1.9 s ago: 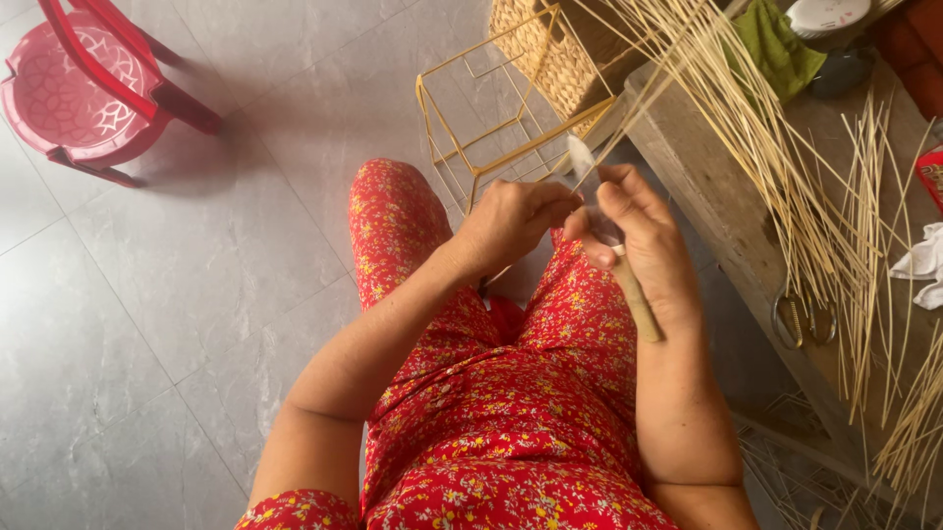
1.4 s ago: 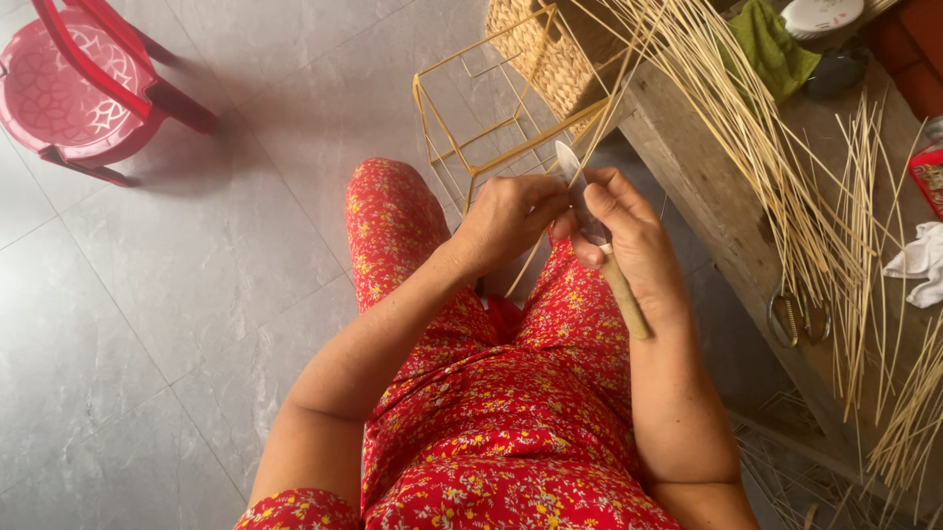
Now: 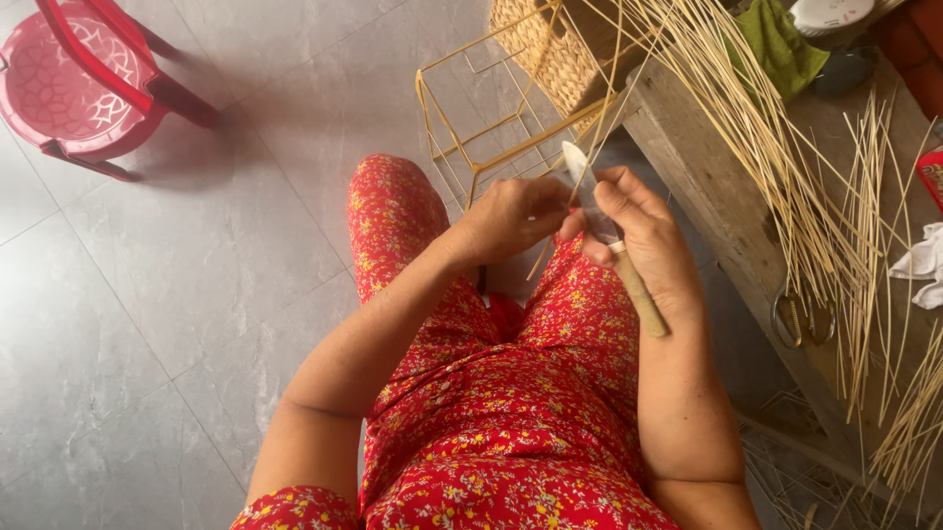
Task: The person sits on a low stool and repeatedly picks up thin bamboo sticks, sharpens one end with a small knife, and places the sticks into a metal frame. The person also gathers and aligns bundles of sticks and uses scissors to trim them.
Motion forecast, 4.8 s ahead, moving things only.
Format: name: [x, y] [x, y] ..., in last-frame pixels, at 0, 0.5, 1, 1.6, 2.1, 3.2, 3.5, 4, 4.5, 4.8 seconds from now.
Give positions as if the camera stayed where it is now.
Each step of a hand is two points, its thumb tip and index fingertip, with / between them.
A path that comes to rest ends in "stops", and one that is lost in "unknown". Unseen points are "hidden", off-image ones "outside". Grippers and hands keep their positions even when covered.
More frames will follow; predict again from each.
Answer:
small knife with wooden handle: [614, 243] [615, 243] [601, 249] [549, 304] [617, 235] [598, 258] [698, 254] [857, 214] [646, 204] [711, 150]
long thin bamboo strip: [585, 169] [586, 169] [568, 176] [526, 157] [568, 199] [566, 235] [570, 200] [537, 164] [617, 169] [616, 194]
left hand: [564, 217]/[564, 212] [565, 221]/[569, 215] [553, 214]/[554, 209] [535, 158]/[541, 165] [573, 223]/[572, 223] [558, 258]/[563, 256] [559, 231]/[570, 228] [537, 227]/[545, 209] [604, 284]/[614, 267] [539, 276]/[542, 273]
right hand: [607, 180]/[586, 180] [603, 184]/[586, 186] [588, 191]/[571, 192] [523, 262]/[516, 265] [590, 206]/[581, 209] [580, 226]/[574, 231] [677, 209]/[674, 204] [838, 208]/[833, 205] [619, 172]/[604, 165] [685, 110]/[671, 109]

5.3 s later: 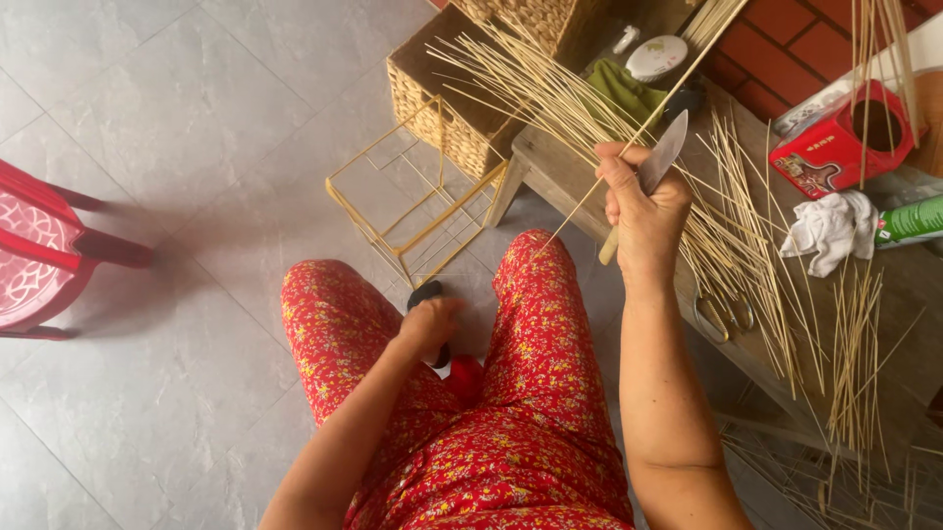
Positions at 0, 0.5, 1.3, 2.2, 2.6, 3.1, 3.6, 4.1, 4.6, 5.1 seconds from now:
small knife with wooden handle: [639, 188] [618, 212] [660, 253] [615, 300] [565, 310] [567, 306] [572, 301] [602, 289] [657, 276] [579, 284]
long thin bamboo strip: [626, 150] [608, 159] [657, 214] [644, 221] [661, 221] [672, 222] [665, 209] [656, 214] [652, 244] [629, 224]
left hand: [454, 323]/[460, 304] [535, 259]/[540, 238] [525, 294]/[528, 288] [529, 307]/[541, 298] [532, 306]/[536, 299] [532, 310]/[534, 300] [535, 316]/[534, 304] [536, 321]/[536, 310] [526, 323]/[528, 310] [549, 313]/[547, 317]
right hand: [609, 159]/[602, 155] [575, 197]/[567, 197] [630, 230]/[610, 238] [598, 282]/[594, 246] [550, 315]/[553, 283] [559, 311]/[560, 286] [562, 308]/[561, 286] [587, 280]/[590, 266] [638, 250]/[641, 253] [568, 290]/[570, 275]

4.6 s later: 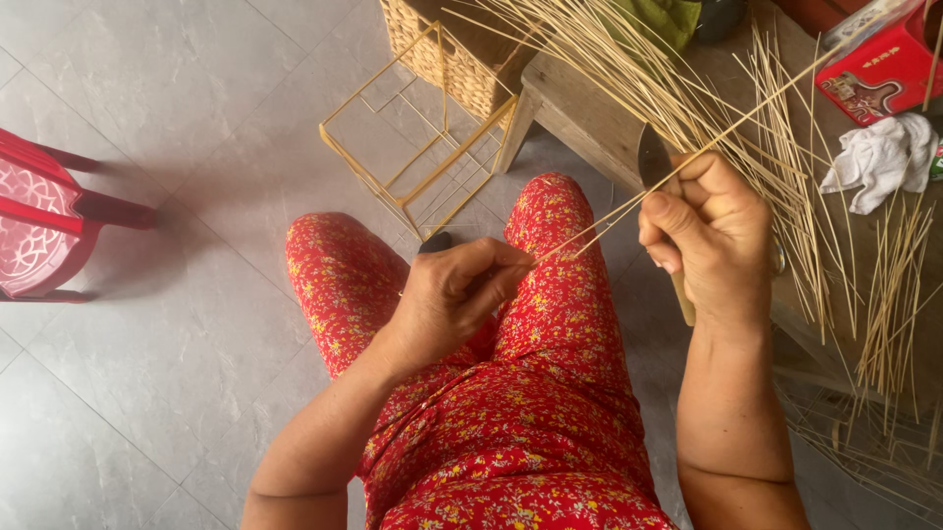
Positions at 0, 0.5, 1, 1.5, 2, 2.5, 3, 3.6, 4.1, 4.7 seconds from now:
small knife with wooden handle: [667, 218] [580, 231] [697, 207] [767, 203] [679, 251] [712, 223] [849, 337] [785, 282] [736, 224] [597, 251]
long thin bamboo strip: [663, 181] [637, 159] [641, 203] [627, 226] [584, 203] [550, 194] [495, 160] [641, 182] [705, 180] [700, 175]
thin bamboo sliver: hidden hidden hidden hidden [631, 162] [699, 182] outside hidden hidden hidden
left hand: [521, 275]/[524, 262] [546, 264]/[545, 268] [532, 278]/[531, 290] [526, 283]/[526, 293] [531, 261]/[534, 268] [509, 245]/[522, 243] [491, 227]/[494, 208] [577, 240]/[581, 222] [559, 255]/[566, 252] [552, 260]/[556, 243]
right hand: [646, 189]/[650, 193] [568, 238]/[569, 221] [678, 178]/[678, 182] [765, 159]/[763, 168] [663, 196]/[655, 204] [697, 175]/[676, 186] outside/[923, 309] [736, 254]/[745, 230] [731, 184]/[693, 169] [588, 261]/[588, 222]

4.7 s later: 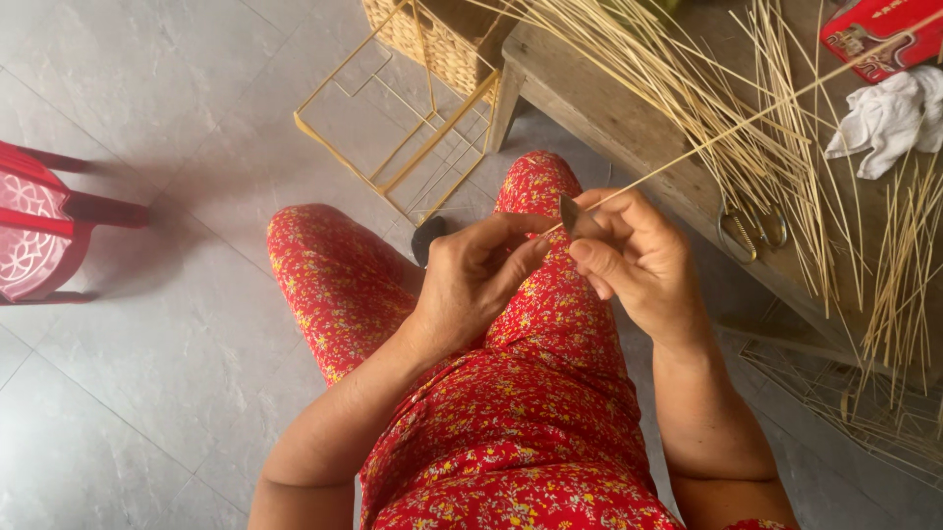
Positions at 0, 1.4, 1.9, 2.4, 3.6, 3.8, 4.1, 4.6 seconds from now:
small knife with wooden handle: [586, 236] [591, 234] [596, 230] [631, 231] [644, 230] [661, 224] [703, 220] [672, 241]
long thin bamboo strip: [693, 150] [671, 149] [662, 159] [632, 193] [604, 218] [599, 233] [585, 253] [558, 216]
left hand: [540, 247]/[543, 230] [556, 252]/[557, 234] [549, 259]/[551, 242] [547, 270]/[546, 255] [572, 261]/[581, 239] [564, 273]/[575, 250] [555, 287]/[567, 268] [519, 257]/[536, 239]
right hand: [577, 247]/[576, 206] [580, 242]/[586, 209] [583, 229]/[584, 214] [617, 211]/[620, 196] [637, 198]/[639, 180] [662, 193]/[663, 181] [710, 187]/[707, 183] [652, 247]/[672, 231]

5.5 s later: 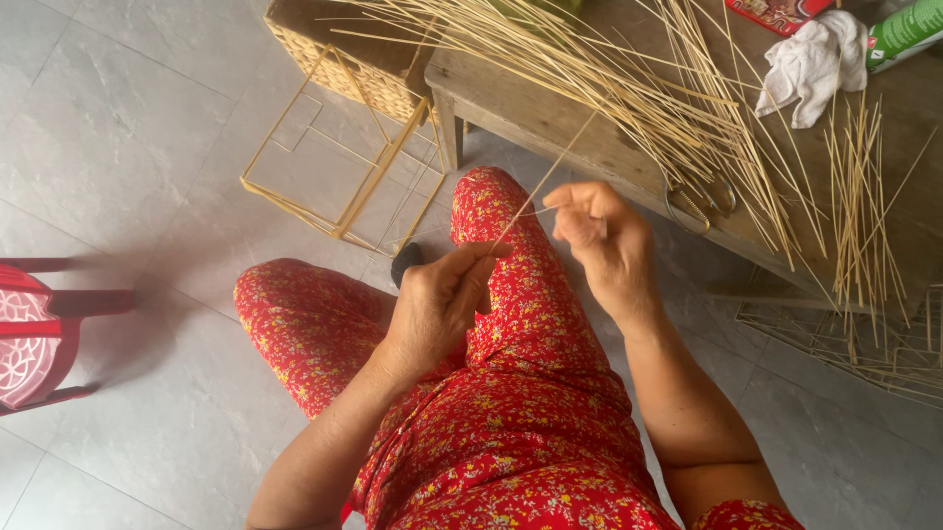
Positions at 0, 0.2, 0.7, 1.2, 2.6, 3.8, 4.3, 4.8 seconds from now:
small knife with wooden handle: [597, 228] [585, 226] [597, 220] [543, 271] [638, 122] [863, 246] [848, 245] outside
bundle of short bamboo sticks: [860, 206] [860, 206] [860, 206] [860, 206] [860, 206] [864, 243] [849, 260] outside
left hand: [492, 265]/[505, 247] [497, 263]/[512, 245] [495, 258]/[507, 240] [489, 250]/[502, 231] [501, 229]/[509, 205] [465, 244]/[475, 236] [470, 249]/[480, 239] [465, 267]/[471, 244]
right hand: [560, 218]/[548, 213] [548, 210]/[547, 227] [551, 213]/[558, 204] [506, 267]/[514, 280] [635, 129]/[640, 131] [837, 252]/[849, 247] [817, 255]/[826, 259] outside

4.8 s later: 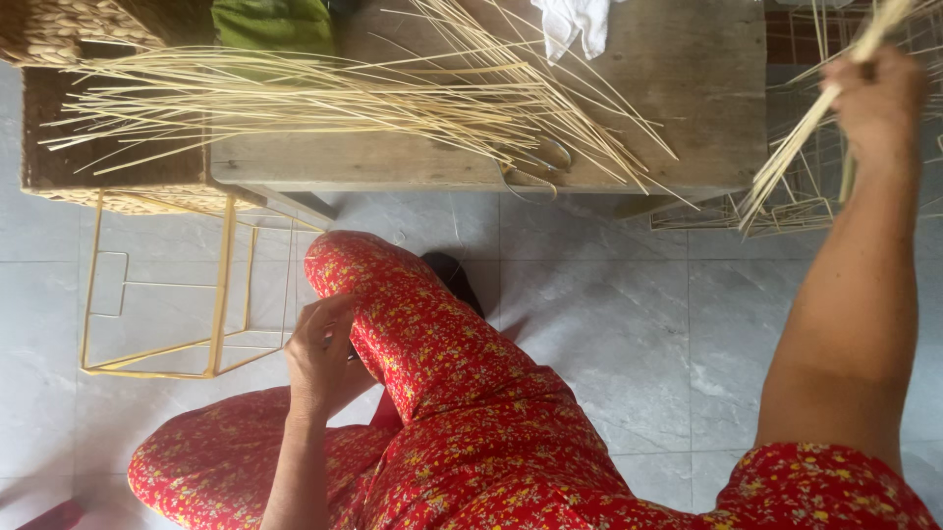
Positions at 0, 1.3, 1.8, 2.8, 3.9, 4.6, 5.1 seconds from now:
small knife with wooden handle: [856, 125] [551, 215] [488, 205] [371, 240] [460, 172] [366, 251] [356, 286]
bundle of short bamboo sticks: [832, 96] [513, 137] [351, 210] [256, 252] [188, 319] [222, 304] [195, 335]
left hand: [359, 324]/[355, 300] [465, 274]/[440, 211] [378, 298]/[390, 271] [337, 315]/[331, 278] [273, 332]/[301, 313] [312, 319]/[333, 300] [269, 304]/[278, 281]
right hand: [841, 64]/[838, 62] [498, 209]/[495, 216] [438, 189]/[433, 197] [319, 247]/[307, 237] [421, 118]/[418, 132] [316, 253]/[312, 249] [314, 297]/[312, 293]

